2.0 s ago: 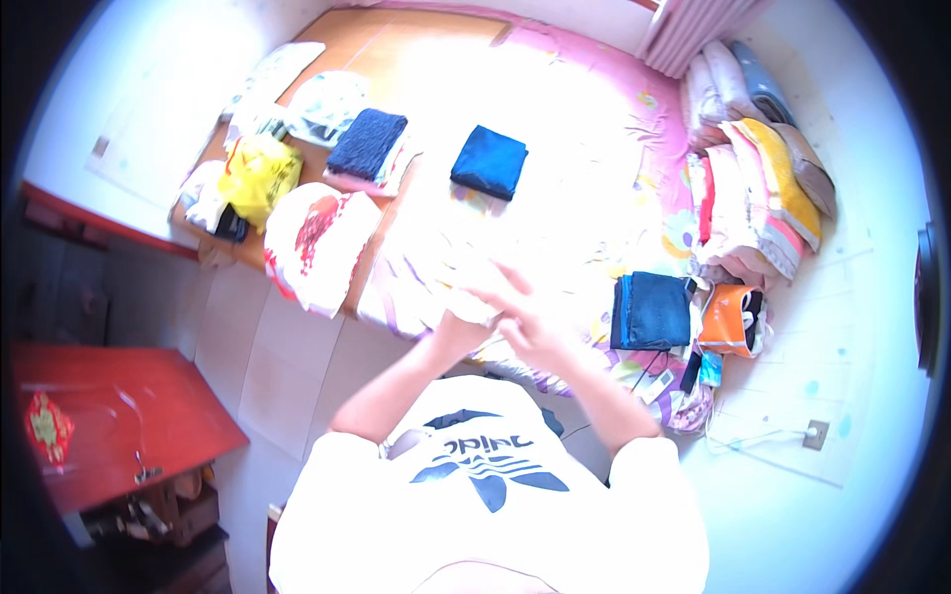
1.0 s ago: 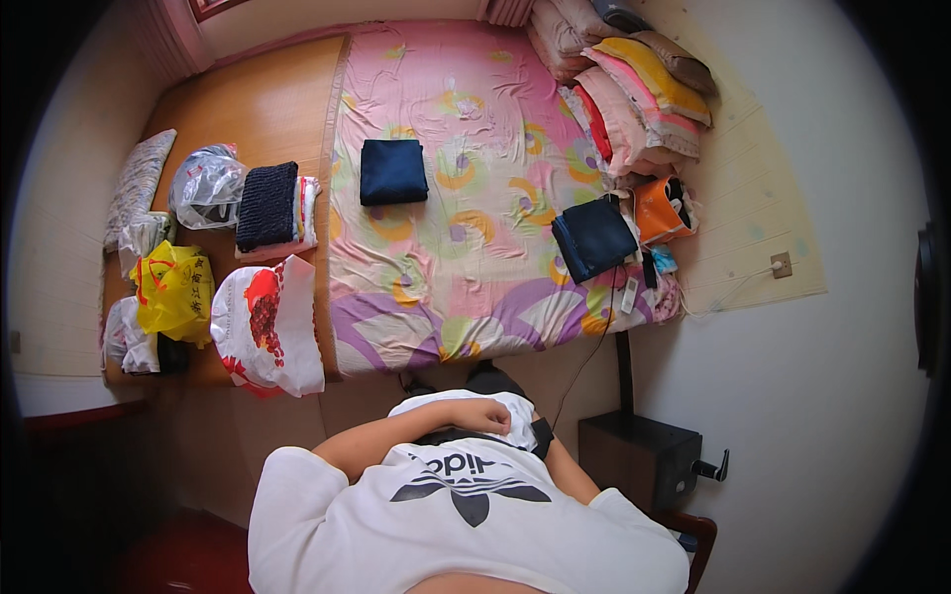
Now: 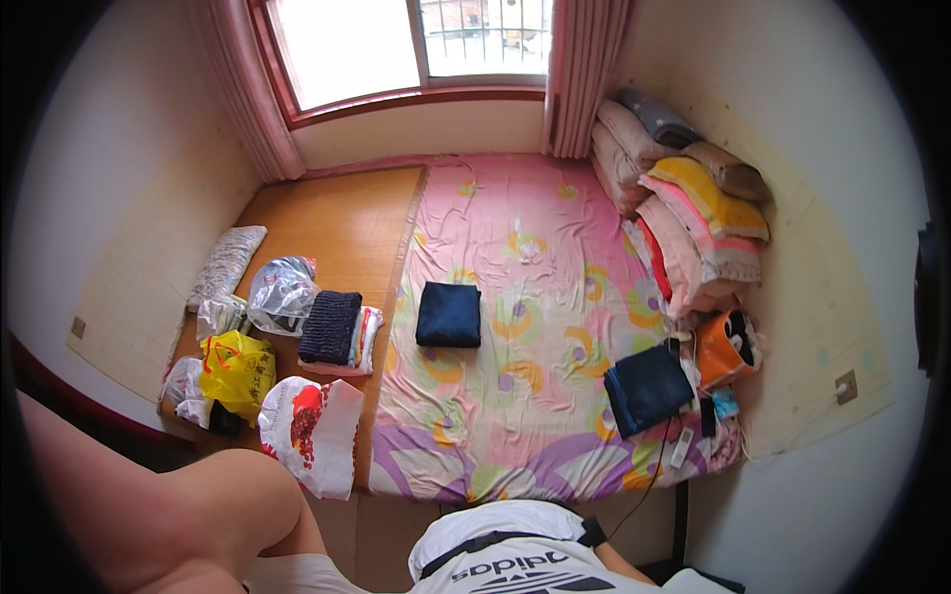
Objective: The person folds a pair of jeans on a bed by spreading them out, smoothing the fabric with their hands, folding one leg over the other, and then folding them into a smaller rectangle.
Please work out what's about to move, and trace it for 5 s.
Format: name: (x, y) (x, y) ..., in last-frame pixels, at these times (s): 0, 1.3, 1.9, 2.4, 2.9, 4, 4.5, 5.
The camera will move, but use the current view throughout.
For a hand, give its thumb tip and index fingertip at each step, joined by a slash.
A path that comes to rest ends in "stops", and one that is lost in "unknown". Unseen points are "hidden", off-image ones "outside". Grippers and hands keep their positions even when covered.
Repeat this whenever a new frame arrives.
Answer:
left hand: outside (296, 483)/(254, 367) (251, 198)/(287, 122) (408, 491)/(406, 501) (429, 437)/(433, 445) (470, 478)/(474, 486) (475, 539)/(479, 545) (544, 479)/(538, 457)
right hand: (550, 489)/(544, 490) (585, 502)/(577, 505) (559, 534)/(551, 534) (561, 547)/(553, 548) (560, 554)/(552, 555) (628, 462)/(622, 468) (635, 422)/(631, 435) (602, 439)/(595, 454)

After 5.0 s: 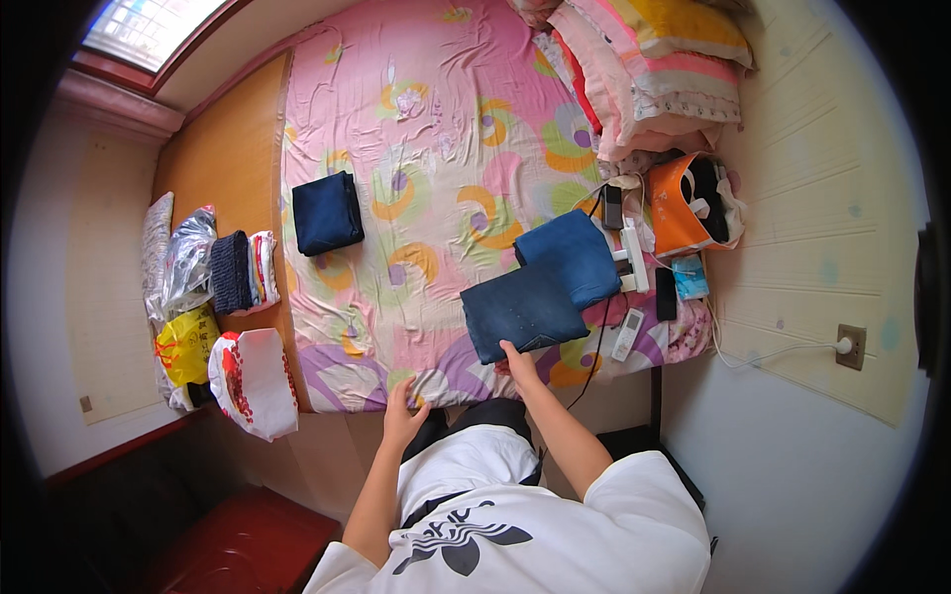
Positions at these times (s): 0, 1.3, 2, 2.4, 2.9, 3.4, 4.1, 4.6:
ripped blue jeans: (523, 310) (380, 421) (402, 367) (395, 356) (376, 296) (236, 305) (410, 365) (382, 380)
left hand: (424, 407)/(413, 383) (374, 379)/(379, 376) (319, 345)/(310, 333) (434, 373)/(434, 347) (308, 267)/(310, 260) (120, 312)/(120, 277) (388, 380)/(409, 384) (386, 401)/(394, 393)
right hand: (497, 340)/(493, 356) (411, 402)/(401, 392) (518, 330)/(498, 336) (432, 354)/(428, 348) (468, 224)/(460, 223) (539, 430)/(530, 329) (440, 381)/(437, 398) (403, 449)/(420, 461)

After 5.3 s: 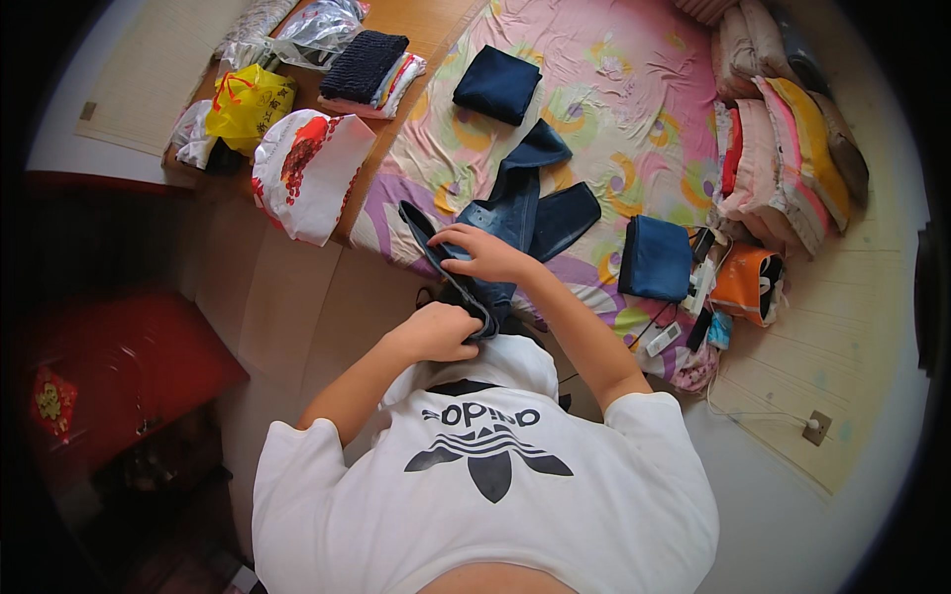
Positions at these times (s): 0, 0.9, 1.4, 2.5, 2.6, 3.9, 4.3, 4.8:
ripped blue jeans: (505, 223) (502, 251) (501, 264) (466, 110) (340, 180) (515, 218) (511, 254) (495, 246)
left hand: (469, 350)/(460, 337) (412, 310)/(423, 305) (392, 340)/(409, 324) unknown
right hand: (448, 268)/(434, 245) (563, 301)/(567, 290) (552, 345)/(559, 333) unknown

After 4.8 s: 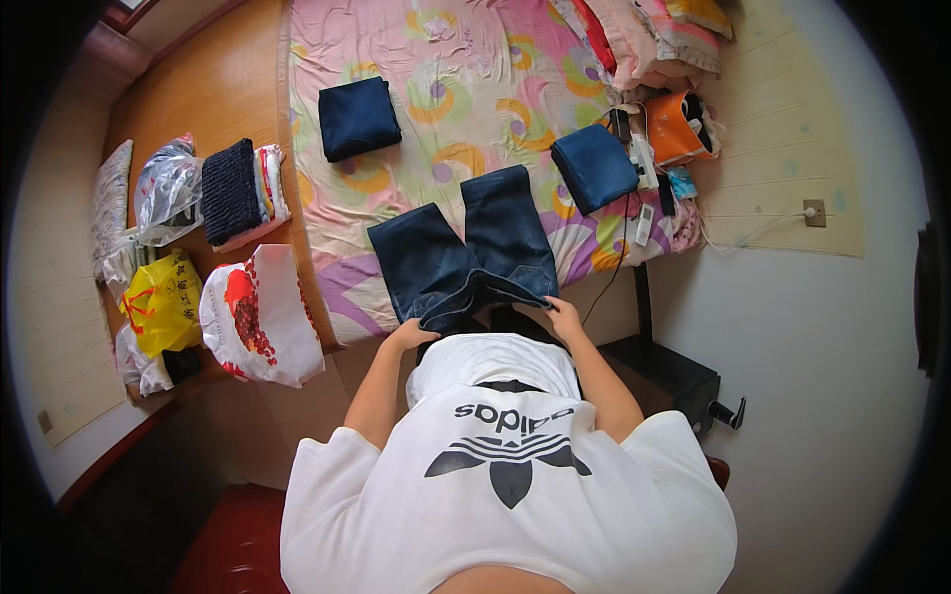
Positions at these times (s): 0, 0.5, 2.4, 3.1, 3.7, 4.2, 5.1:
ripped blue jeans: (470, 260) (470, 283) (563, 255) (487, 182) (487, 211) (481, 94) (464, 113)
left hand: (441, 333)/(434, 320) (431, 336)/(414, 341) unknown
right hand: (548, 308)/(547, 301) (570, 310)/(565, 308) unknown

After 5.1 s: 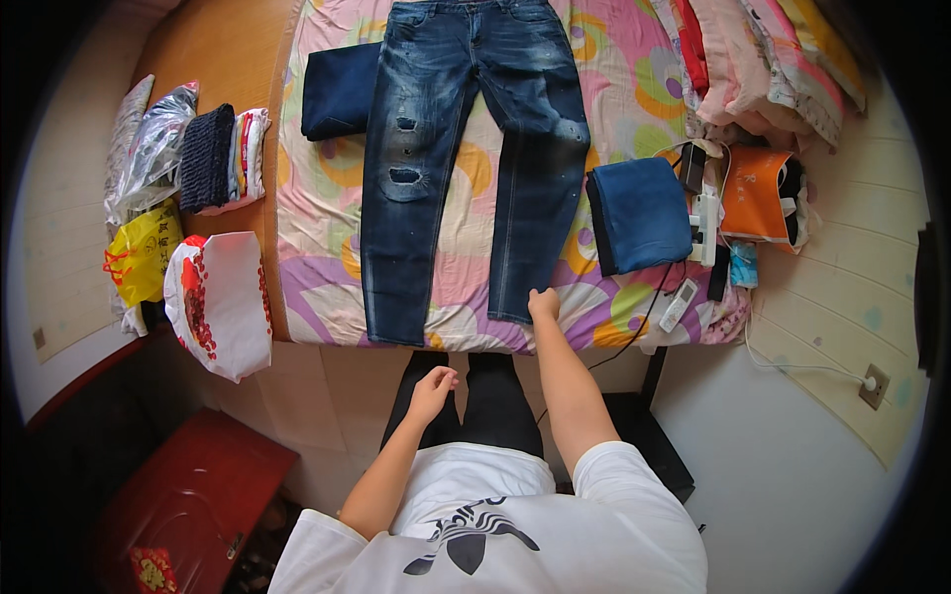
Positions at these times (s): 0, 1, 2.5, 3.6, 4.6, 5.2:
left hand: (451, 374)/(456, 375) (418, 331)/(416, 320) (491, 335)/(487, 338) (455, 318)/(451, 316) (484, 399)/(469, 392) (488, 380)/(478, 387)
right hand: (530, 286)/(542, 297) (553, 342)/(547, 345) (570, 339)/(573, 352) (550, 417)/(557, 428) (573, 401)/(578, 413) (588, 438)/(590, 450)

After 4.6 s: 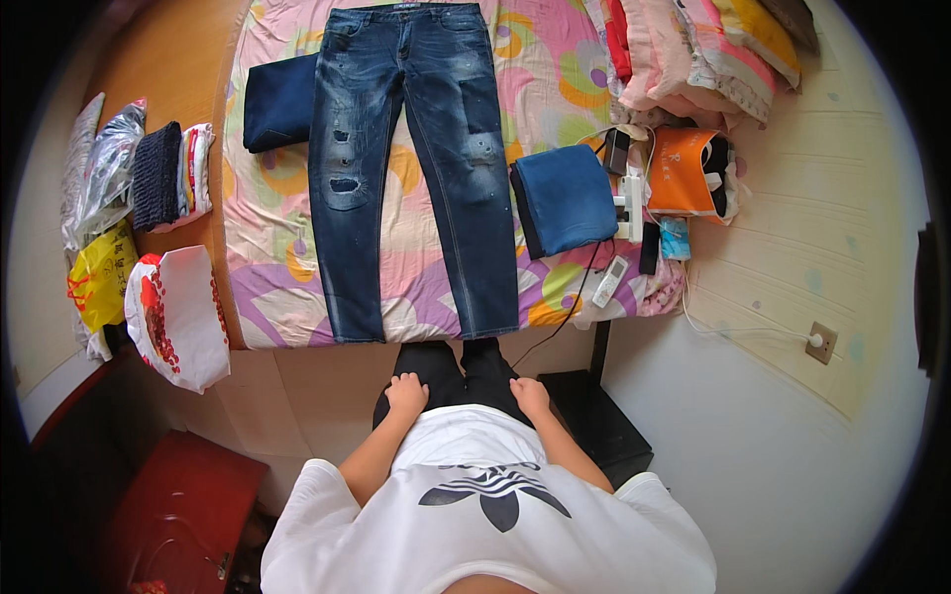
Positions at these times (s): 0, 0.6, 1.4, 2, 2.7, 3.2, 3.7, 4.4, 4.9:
left hand: (426, 388)/(412, 383) (427, 369)/(419, 377) (415, 307)/(424, 315) (395, 273)/(402, 297) (398, 281)/(402, 306) (400, 284)/(403, 309) (399, 283)/(401, 308) (401, 277)/(402, 302) (400, 273)/(403, 299)
right hand: (511, 380)/(517, 391) (527, 412)/(532, 423) (511, 229)/(522, 234) (473, 98)/(470, 87) (401, 25)/(417, 16) (400, 24)/(408, 5) (394, 66)/(396, 46) (375, 81)/(383, 57) (370, 199)/(369, 165)

